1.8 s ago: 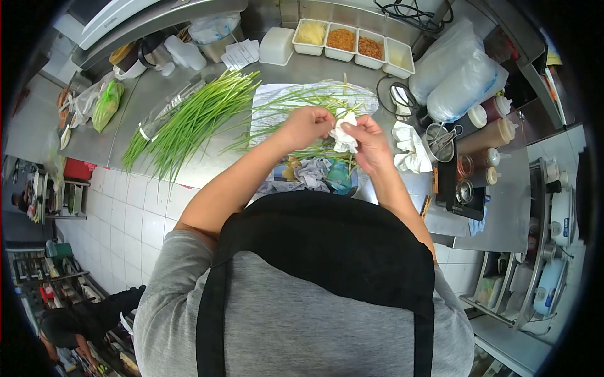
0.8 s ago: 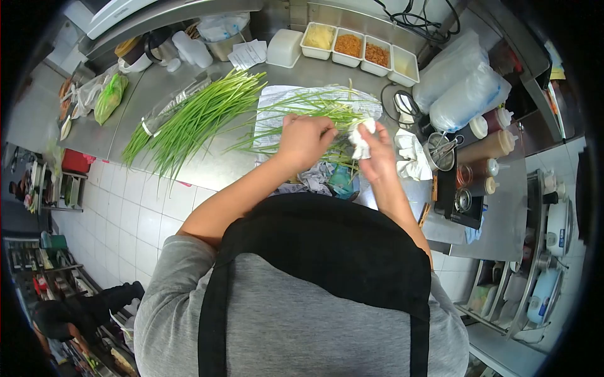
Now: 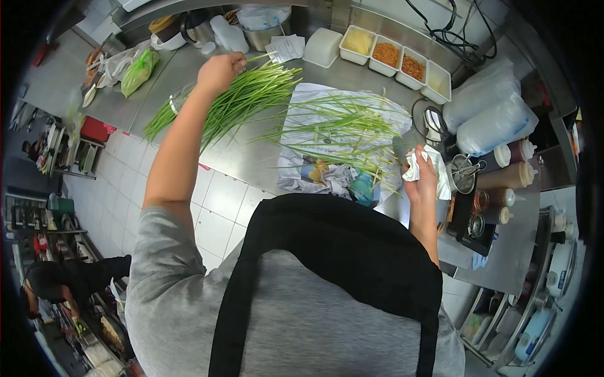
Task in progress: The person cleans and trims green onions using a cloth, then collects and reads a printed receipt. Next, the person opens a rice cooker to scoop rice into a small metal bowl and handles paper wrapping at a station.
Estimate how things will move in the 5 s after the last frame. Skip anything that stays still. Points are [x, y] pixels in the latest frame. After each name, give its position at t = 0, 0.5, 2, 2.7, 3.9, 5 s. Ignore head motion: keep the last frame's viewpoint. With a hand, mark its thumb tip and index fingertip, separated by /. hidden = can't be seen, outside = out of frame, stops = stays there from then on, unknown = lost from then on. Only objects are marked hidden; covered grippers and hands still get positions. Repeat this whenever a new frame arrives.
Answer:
small crumpled white cloth: [412, 166] [410, 171] [412, 180] [408, 182] stops
green onion stalk: [245, 60] [238, 70] [226, 67] [225, 70] [226, 66] [246, 60]
left hand: [245, 63]/[242, 61] [272, 99]/[266, 98] [227, 75]/[227, 65] [224, 83]/[225, 78] [230, 76]/[229, 74] [331, 128]/[336, 130]
right hand: [420, 151]/[418, 145] [417, 157]/[415, 152] [418, 165]/[417, 160] [415, 168]/[413, 163] stops

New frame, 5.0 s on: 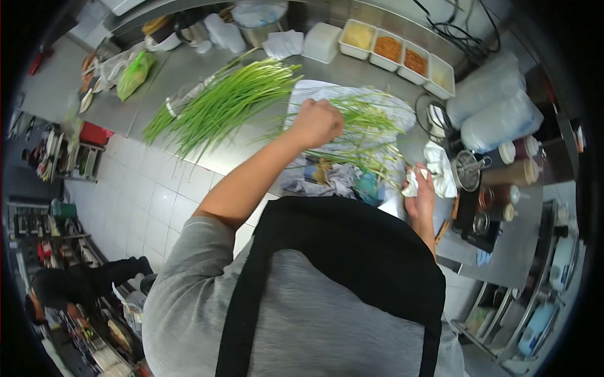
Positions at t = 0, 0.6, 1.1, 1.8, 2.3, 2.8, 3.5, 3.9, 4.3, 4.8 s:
small crumpled white cloth: [412, 182] [416, 184] [418, 185] [429, 171] [433, 137] [427, 146] [430, 177] stops
green onion stalk: hidden hidden [358, 120] [382, 101] [408, 120] [393, 138] [390, 149] [380, 145] [376, 139] [373, 142]
left hand: [334, 127]/[338, 129] [356, 135]/[363, 126] [355, 126]/[361, 123] [385, 100]/[387, 100] [411, 127]/[410, 126] [395, 145]/[393, 145] [393, 150]/[392, 152] [382, 142]/[384, 150] [377, 136]/[377, 138] [374, 141]/[372, 141]
right hand: [418, 169]/[417, 164] [419, 171]/[420, 165] [413, 178]/[418, 170] [426, 168]/[431, 172] [422, 134]/[429, 125] [425, 142]/[433, 136] [408, 145]/[407, 137] [412, 134]/[410, 127] [381, 142]/[382, 142] [377, 148]/[375, 148]

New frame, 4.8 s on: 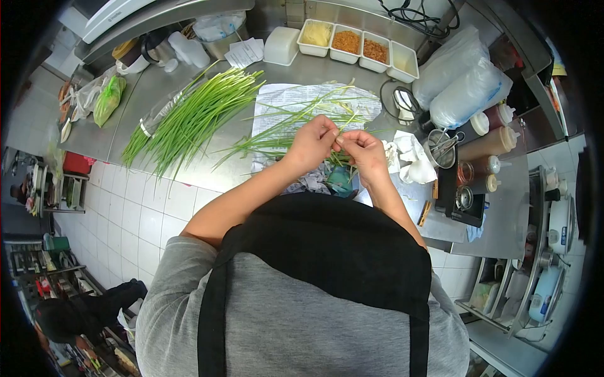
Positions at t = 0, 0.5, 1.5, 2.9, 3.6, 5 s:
green onion stalk: [336, 133] [270, 101] hidden hidden hidden hidden
green onion stalk: hidden hidden [369, 106] [356, 114] [346, 105] [241, 84]
left hand: [337, 132]/[335, 133] [278, 103]/[281, 103] [351, 112]/[349, 109] [360, 107]/[359, 99] [345, 114]/[346, 108] [250, 93]/[254, 82]
right hand: [340, 138]/[339, 138] [379, 118]/[380, 113] [414, 99]/[424, 90] [355, 119]/[355, 115] [368, 108]/[368, 106] [362, 129]/[361, 125]

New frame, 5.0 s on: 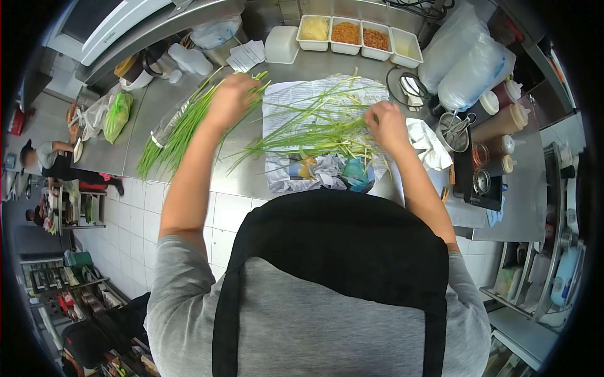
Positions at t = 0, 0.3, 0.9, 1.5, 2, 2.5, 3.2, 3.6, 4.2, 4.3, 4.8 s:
green onion stalk: hidden hidden hidden hidden hidden [338, 121] [383, 78] [408, 71] [295, 19] [228, 22] [220, 95]
left hand: [255, 95]/[257, 84] [321, 152]/[326, 141] [322, 132]/[326, 122] [318, 132]/[320, 119] [314, 129]/[325, 122] [311, 147]/[322, 138] [361, 92]/[359, 85] [327, 80]/[333, 65] [286, 43]/[310, 43] [218, 42]/[238, 35] [232, 102]/[232, 84]
right hand: [371, 119]/[370, 116] [358, 124]/[358, 115] [384, 118]/[382, 112] [363, 121]/[361, 116] [362, 107]/[361, 103] [351, 114]/[353, 111] [414, 68]/[417, 46] [427, 57]/[439, 38] [377, 104]/[377, 105] [391, 106]/[386, 101] [404, 134]/[402, 129]

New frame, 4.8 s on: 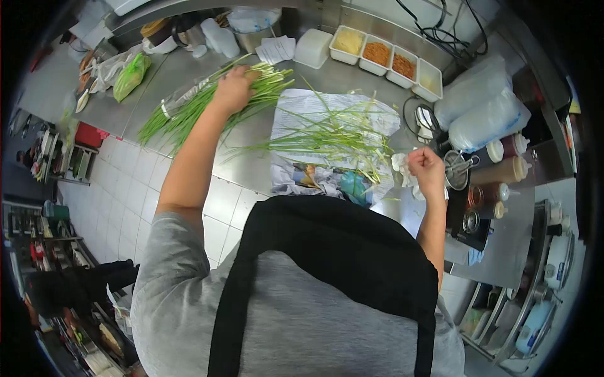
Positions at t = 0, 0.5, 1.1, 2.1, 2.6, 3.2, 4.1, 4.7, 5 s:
small crumpled white cloth: [400, 165] [405, 170] [442, 150] [501, 201] [471, 191] [406, 174] stops
larger white cloth: [415, 182] [435, 192] hidden [481, 227] [430, 190] stops
thin green onion stalk: hidden hidden hidden hidden hidden hidden [335, 136] [302, 88] [222, 60]
loose green onion leaves: hidden hidden [319, 114] [291, 126] [346, 101] [341, 122] hidden hidden hidden
left hand: [253, 91]/[258, 73] [333, 141]/[335, 136] [315, 116]/[313, 111] [279, 131]/[278, 127] [338, 82]/[338, 75] [280, 115]/[284, 106] [325, 138]/[328, 132] [297, 98]/[296, 98] [219, 62]/[216, 56]
right hand: [409, 162]/[409, 157] [411, 178]/[414, 165] [449, 161]/[450, 146] [501, 210]/[509, 201] [373, 148]/[376, 123] [414, 137]/[415, 133] [373, 143]/[372, 133] [401, 129]/[401, 122] [359, 153]/[362, 149]

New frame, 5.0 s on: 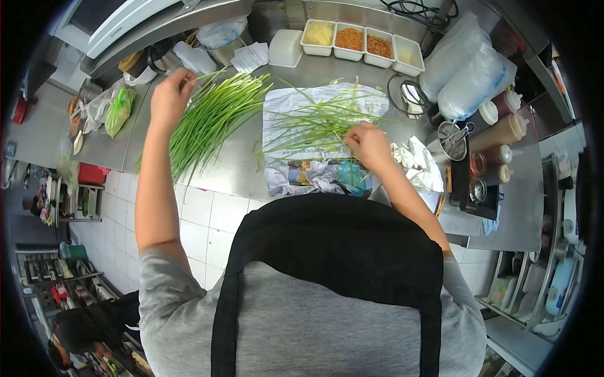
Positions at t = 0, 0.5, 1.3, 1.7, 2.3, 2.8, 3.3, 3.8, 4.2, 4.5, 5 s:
small crumpled white cloth: [398, 155] [398, 155] [398, 155] [396, 158] [394, 160] [469, 146] [515, 198] [469, 210] [429, 189] [415, 138] [403, 171]
larger white cloth: [422, 165] [422, 165] [422, 165] [422, 165] [409, 175] [446, 146] [491, 190] [456, 201] [450, 176] [429, 133] [418, 149]
left hand: [194, 83]/[189, 78] [329, 93]/[339, 81] [304, 123]/[308, 111] [317, 154]/[320, 147] [300, 98]/[310, 90] [337, 90]/[335, 80] [339, 64]/[339, 58] [374, 79]/[377, 77] [378, 86]/[379, 84] [337, 125]/[345, 114] [303, 170]/[315, 153]
right hand: [349, 143]/[351, 138] [379, 100]/[379, 97] [351, 139]/[346, 129] [364, 141]/[364, 132] [414, 162]/[406, 150] [462, 154]/[466, 139] [509, 196]/[517, 190] [468, 216]/[469, 207] [416, 201]/[428, 195] [398, 150]/[404, 144] [398, 179]/[404, 171]

